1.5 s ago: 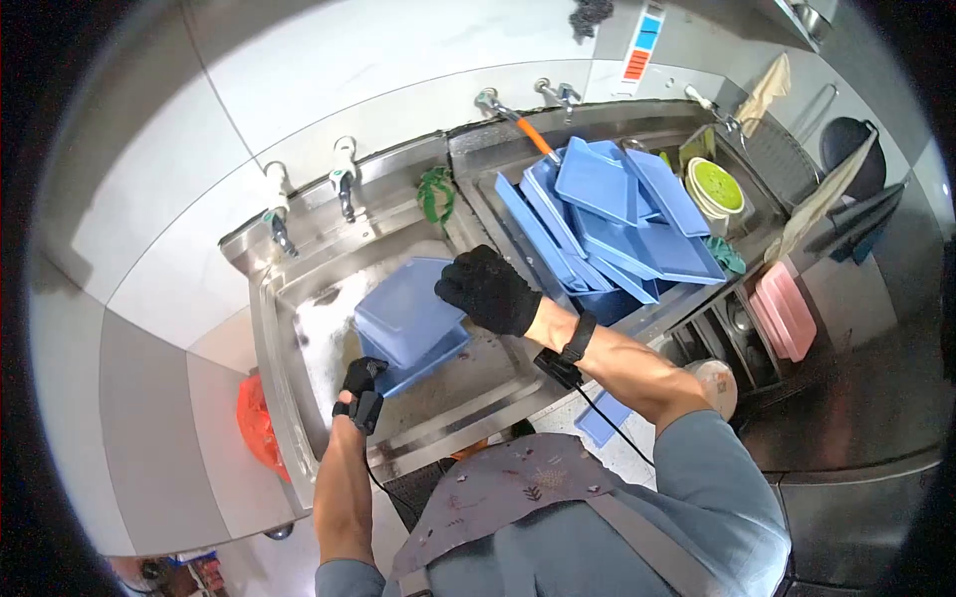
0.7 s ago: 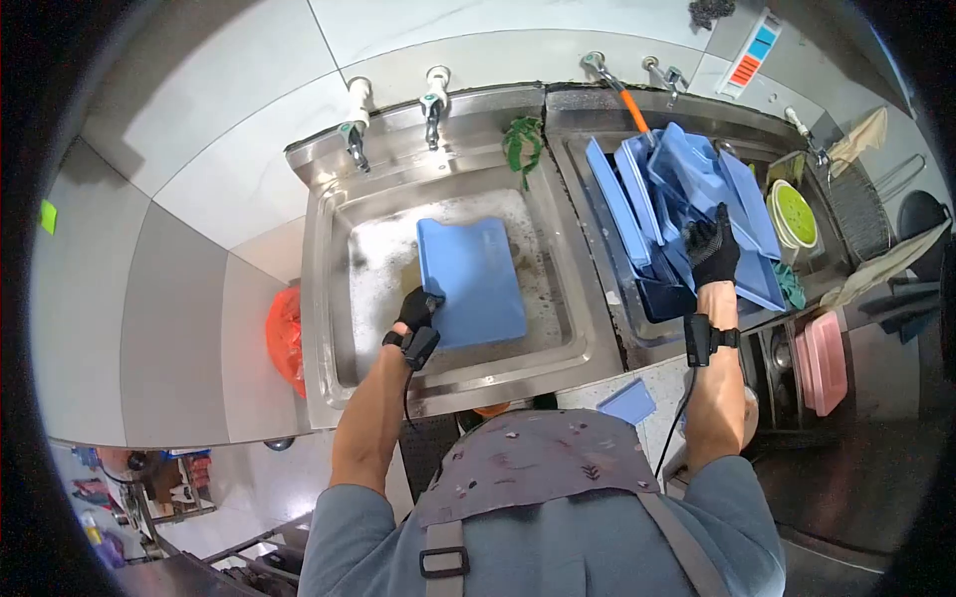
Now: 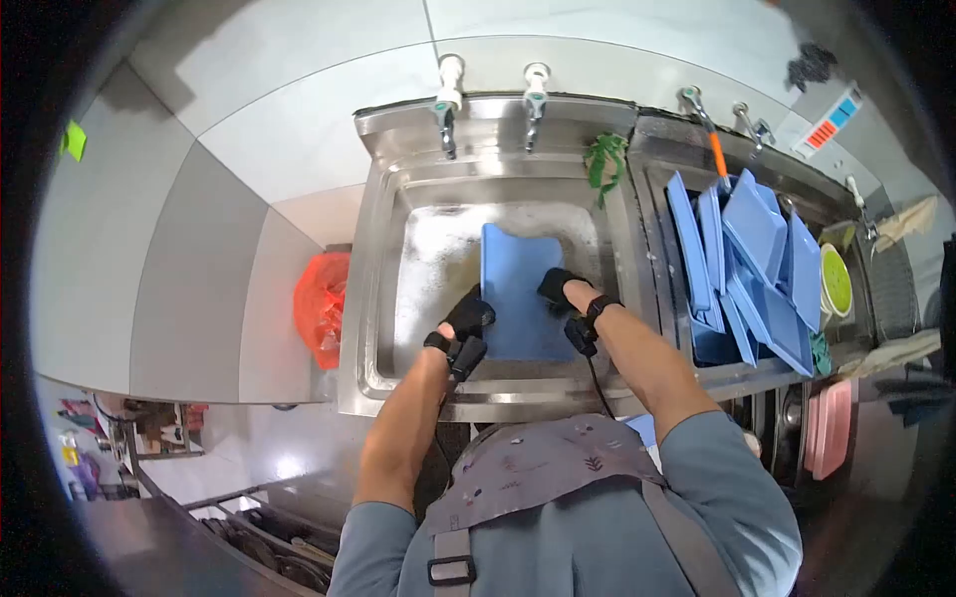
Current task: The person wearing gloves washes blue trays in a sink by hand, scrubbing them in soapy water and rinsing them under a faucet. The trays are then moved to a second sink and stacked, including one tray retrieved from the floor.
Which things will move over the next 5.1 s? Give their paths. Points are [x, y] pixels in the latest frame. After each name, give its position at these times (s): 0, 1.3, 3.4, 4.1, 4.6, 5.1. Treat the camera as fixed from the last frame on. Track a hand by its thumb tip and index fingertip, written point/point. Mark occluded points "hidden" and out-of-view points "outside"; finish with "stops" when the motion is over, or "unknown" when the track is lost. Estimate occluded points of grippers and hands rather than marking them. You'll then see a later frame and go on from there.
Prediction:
blue plastic tray: [526, 293] [507, 289] [492, 294] [503, 300] [498, 277] [511, 261]
left hand: [490, 310]/[494, 284] [482, 319]/[460, 293] [468, 296]/[472, 281] [480, 320]/[488, 291] [475, 297]/[474, 269] [504, 315]/[515, 298]
right hand: [546, 302]/[552, 312] [531, 301]/[542, 293] [505, 272]/[495, 268] [482, 244]/[481, 240] [534, 246]/[521, 268] [546, 241]/[515, 262]

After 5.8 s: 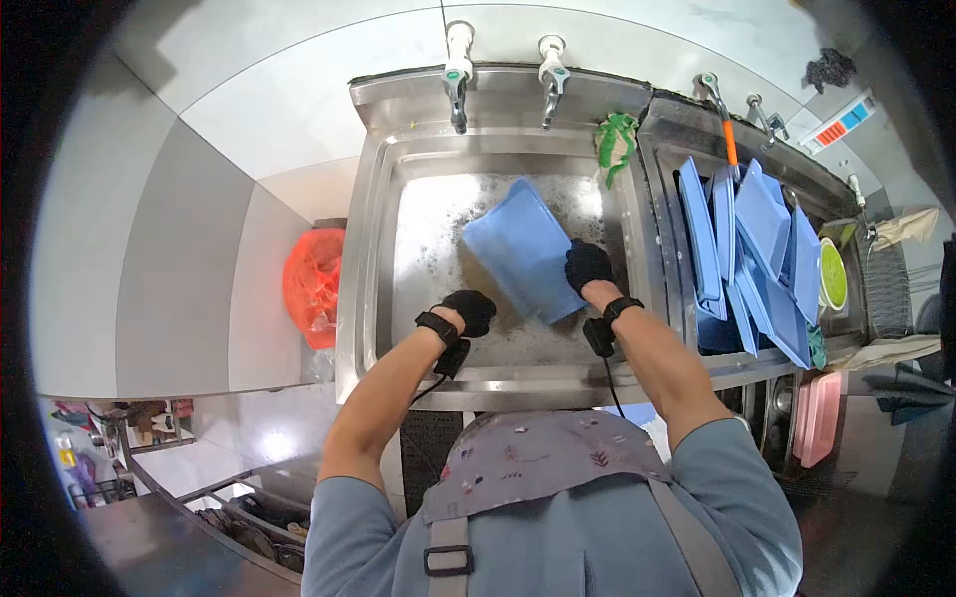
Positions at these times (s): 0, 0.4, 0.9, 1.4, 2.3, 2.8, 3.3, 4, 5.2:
blue plastic tray: [524, 252] [515, 234] [506, 222] [595, 224] [755, 311] [778, 300] stops
left hand: [483, 324]/[488, 314] [478, 306]/[479, 293] [466, 249]/[478, 244] [575, 266]/[582, 245] [767, 361]/[772, 334] [717, 320]/[722, 309] [677, 332]/[677, 323] [663, 436]/[660, 434] [624, 415]/[622, 410]
right hand: [569, 254]/[571, 253] [559, 247]/[556, 237] [583, 272]/[570, 250] [655, 301]/[659, 290] [814, 385]/[796, 368] [801, 352]/[785, 352] [770, 380]/[758, 375] [714, 439]/[711, 434] [654, 403]/[656, 406]

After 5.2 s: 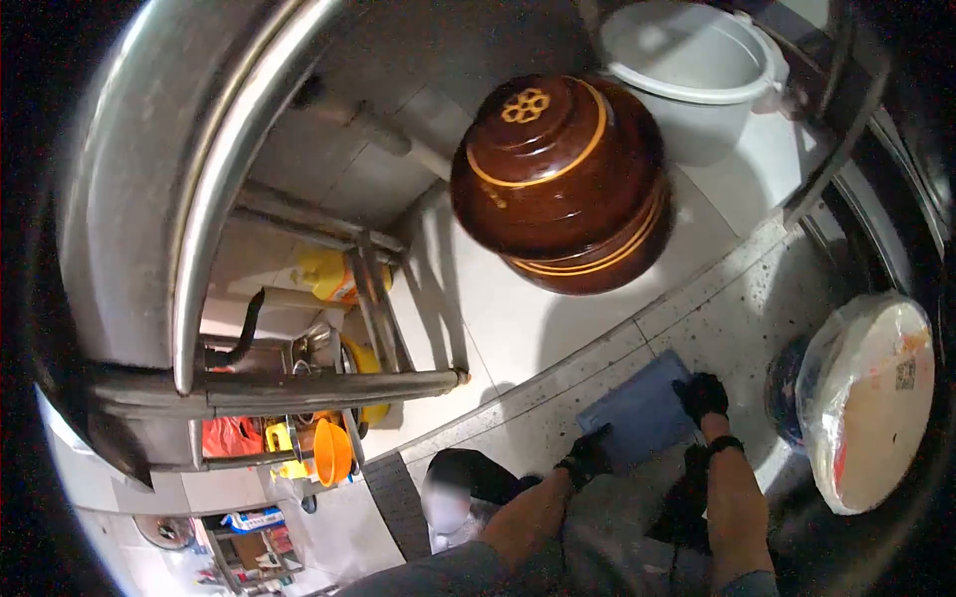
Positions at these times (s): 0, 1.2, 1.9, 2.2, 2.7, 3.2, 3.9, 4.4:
lavender-blue plastic tray: [639, 412] outside hidden hidden hidden hidden hidden hidden

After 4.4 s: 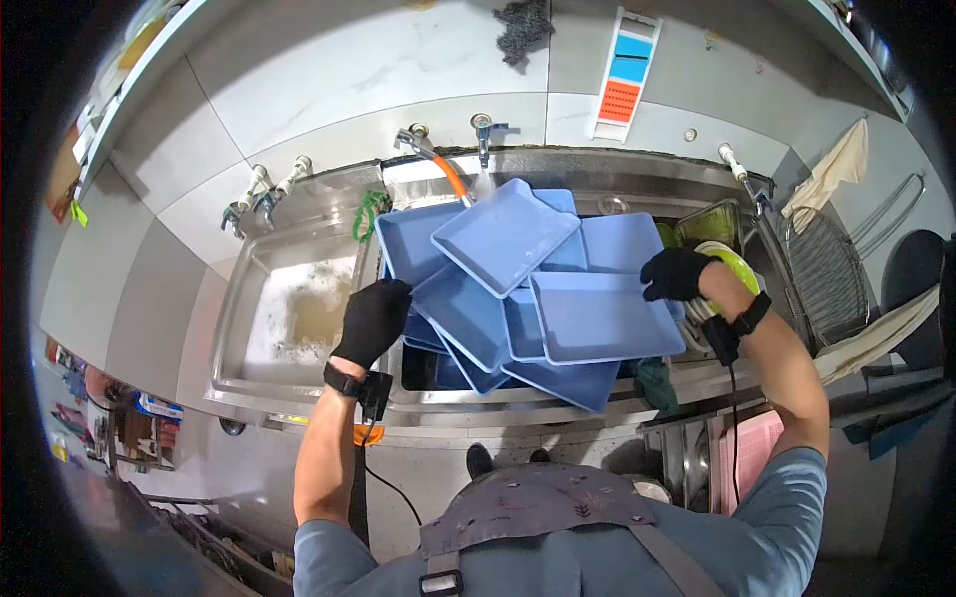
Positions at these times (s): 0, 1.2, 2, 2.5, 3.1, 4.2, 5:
lavender-blue plastic tray: [505, 236] [507, 241] [506, 244] [504, 240] [510, 235] [523, 233] [526, 187]
lavender-blue plastic tray: [603, 316] [602, 319] [581, 314] stops
left hand: [407, 302]/[409, 294] [451, 274]/[452, 269] [441, 272]/[440, 269] [436, 261]/[431, 223] [457, 288]/[454, 276] [481, 247]/[483, 235] [445, 217]/[459, 208]
right hand: [648, 298]/[648, 285] [598, 292]/[596, 274] [534, 293]/[540, 289] [541, 251]/[542, 247] [552, 227]/[547, 220] [556, 230]/[561, 225] [557, 181]/[561, 174]

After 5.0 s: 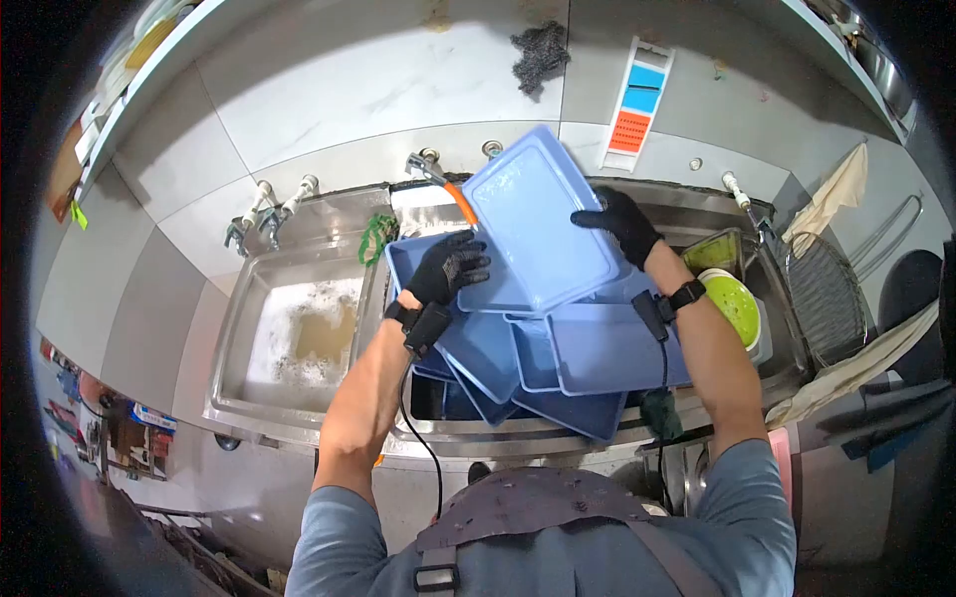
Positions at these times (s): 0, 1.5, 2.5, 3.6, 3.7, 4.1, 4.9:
lavender-blue plastic tray: [539, 218] [507, 263] [428, 261] [379, 218] [377, 208] [387, 217] [410, 235]
light blue plastic tray: [556, 237] [556, 237] [522, 276] [522, 233] [543, 224] [554, 244] [530, 254]
left hand: [462, 249]/[475, 240] [457, 273]/[457, 256] [379, 289]/[371, 266] [347, 269]/[335, 255] [347, 265]/[335, 250] [358, 271]/[345, 257] [377, 277]/[368, 266]
right hand: [576, 217]/[578, 209] [595, 281]/[591, 277] [488, 317]/[492, 316] [533, 229]/[532, 218] [561, 217]/[560, 199] [604, 208]/[603, 217] [549, 215]/[553, 215]

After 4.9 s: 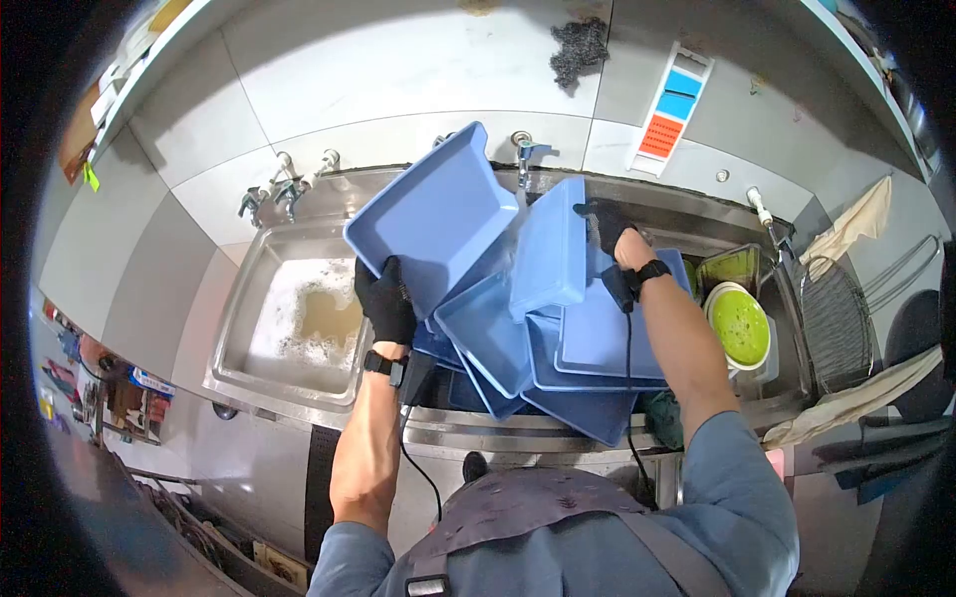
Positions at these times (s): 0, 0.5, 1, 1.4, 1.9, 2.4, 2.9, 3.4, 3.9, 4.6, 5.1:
lavender-blue plastic tray: [433, 219] [466, 248] [490, 312] [470, 303] [402, 287] [416, 297] [404, 286] [410, 292] [409, 297] [414, 296] [414, 302]
lavender-blue plastic tray: [609, 336] [609, 336] [609, 336] [609, 336] [622, 340] [597, 353] stops
light blue plastic tray: [550, 249] [598, 207] [506, 299] [470, 295] [402, 280] [416, 290] [405, 280] [411, 285] [410, 290] [415, 290] [415, 296]
light blue plastic tray: [530, 313] [530, 313] [530, 313] [530, 313] [530, 313] [552, 258] [481, 248] [527, 257] [548, 278] [557, 252] [502, 254]
left hand: [396, 260]/[387, 248] [411, 258]/[418, 258] [437, 309]/[434, 277] [414, 307]/[417, 305] [354, 313]/[354, 312] [362, 321]/[362, 313] [352, 311]/[351, 303] [359, 319]/[358, 309] [357, 323]/[355, 310] [361, 322]/[360, 311] [361, 325]/[362, 317]
right hand: [575, 212]/[579, 213] [620, 209]/[620, 194] [532, 353]/[517, 347] [542, 331]/[540, 318] [615, 291]/[618, 273] [509, 271]/[516, 269] [523, 263]/[529, 254] [610, 246]/[605, 234] [601, 267]/[599, 269] [597, 222]/[597, 216] [581, 270]/[574, 266]

